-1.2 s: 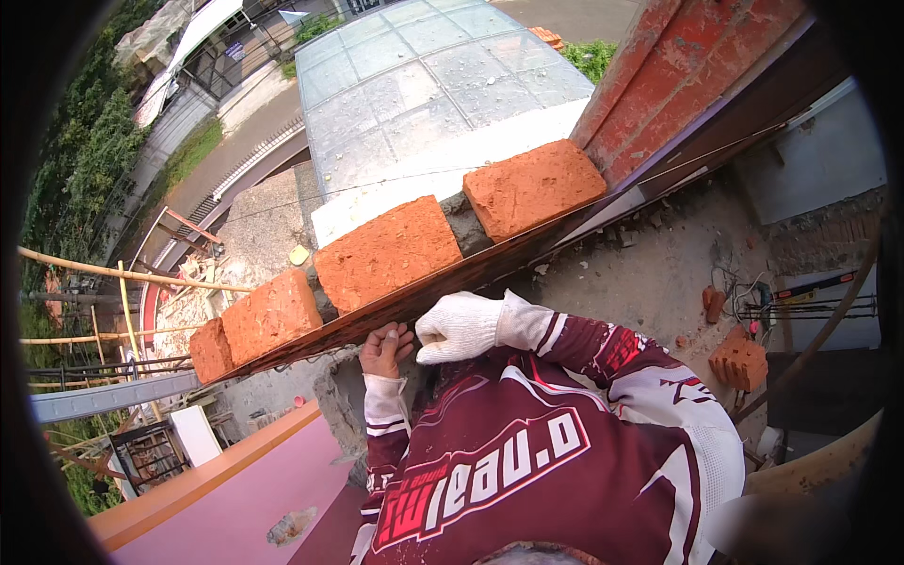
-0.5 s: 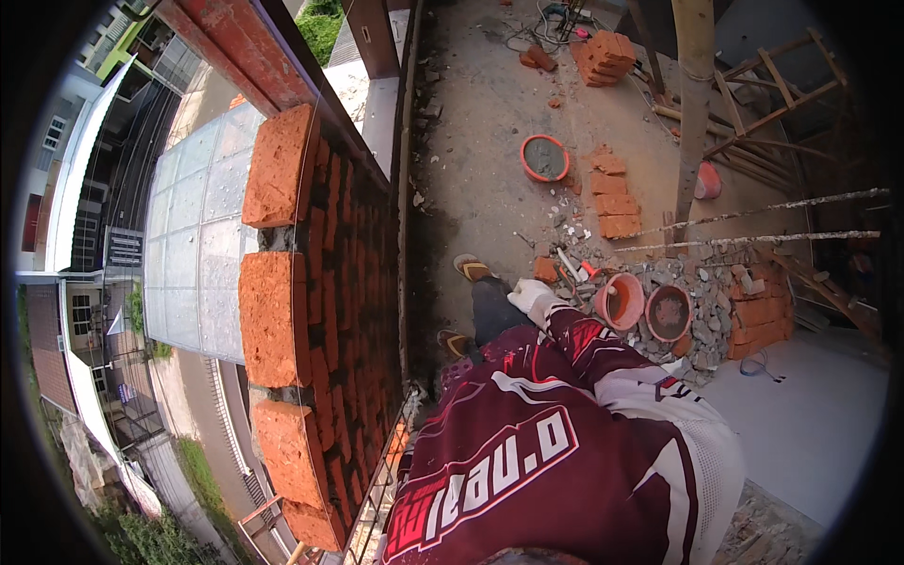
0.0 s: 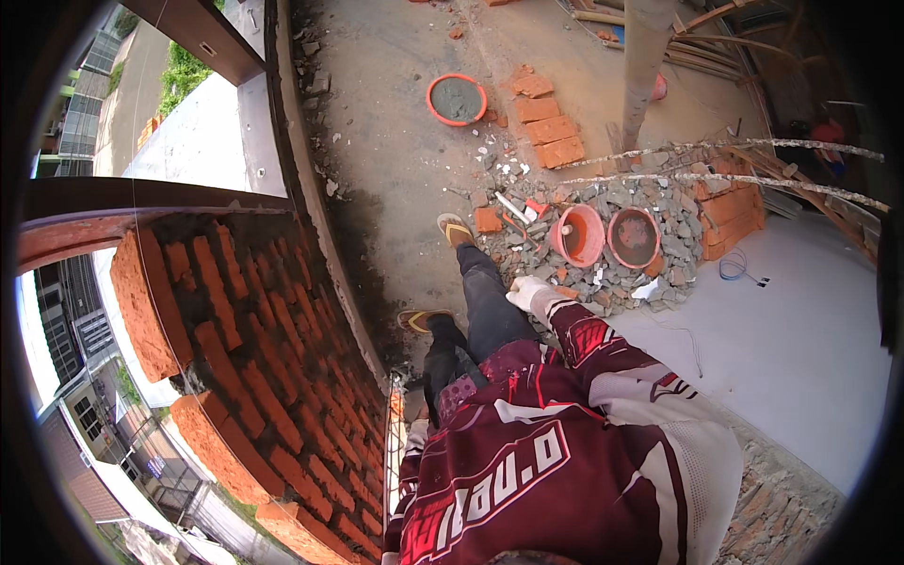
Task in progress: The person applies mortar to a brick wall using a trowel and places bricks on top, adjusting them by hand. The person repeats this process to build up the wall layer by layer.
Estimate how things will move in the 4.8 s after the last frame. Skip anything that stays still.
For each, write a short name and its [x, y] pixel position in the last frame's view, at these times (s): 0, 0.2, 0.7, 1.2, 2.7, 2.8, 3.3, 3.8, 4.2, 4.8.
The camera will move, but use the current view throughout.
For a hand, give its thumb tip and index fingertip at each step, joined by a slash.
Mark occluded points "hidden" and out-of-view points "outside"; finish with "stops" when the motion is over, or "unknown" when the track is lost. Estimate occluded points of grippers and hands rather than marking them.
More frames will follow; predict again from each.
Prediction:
steel trowel with wooden handle: [569, 233] [569, 233] [568, 235] [567, 238] [213, 314] [243, 321] [558, 262] [596, 261] [519, 239] [507, 190]
left hand: [448, 404]/[418, 400] [465, 406]/[428, 407] [476, 388]/[435, 405] [437, 380]/[420, 395] [393, 425]/[392, 422] [391, 427]/[389, 424] [377, 419]/[375, 415] [410, 354]/[400, 351] [432, 335]/[417, 331] [451, 377]/[425, 380]
right hand: [510, 295]/[516, 290] [523, 263]/[531, 263] [562, 227]/[569, 227] [531, 238]/[531, 236] [260, 327]/[264, 305] [301, 329]/[301, 301] [547, 281]/[556, 283] [574, 275]/[580, 278] [510, 268]/[517, 261] [500, 212]/[504, 211]

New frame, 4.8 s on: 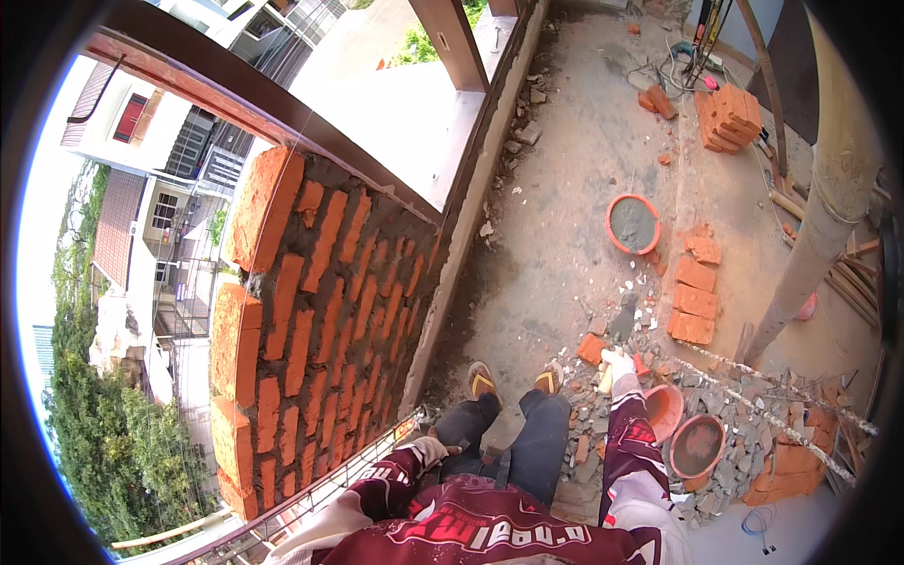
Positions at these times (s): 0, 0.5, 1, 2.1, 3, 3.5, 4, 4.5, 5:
steel trowel with wooden handle: [620, 335] [656, 246] [669, 201] [580, 248] [551, 285] [519, 294] [522, 297] [522, 295] [542, 291]
orange bucket of mortar: [633, 225] [633, 225] [631, 226] [546, 266] [516, 293] stops
left hand: [457, 451]/[436, 437] [462, 456]/[452, 458] [519, 469]/[493, 482] [538, 463]/[491, 466] [517, 464]/[485, 463] stops
right hand: [602, 350]/[606, 351] [640, 243]/[642, 251] [658, 199]/[653, 208] [569, 250]/[571, 257] [560, 298]/[565, 295] [527, 306]/[534, 302] [531, 308]/[539, 304] [522, 303]/[532, 303] [545, 304]/[552, 296]

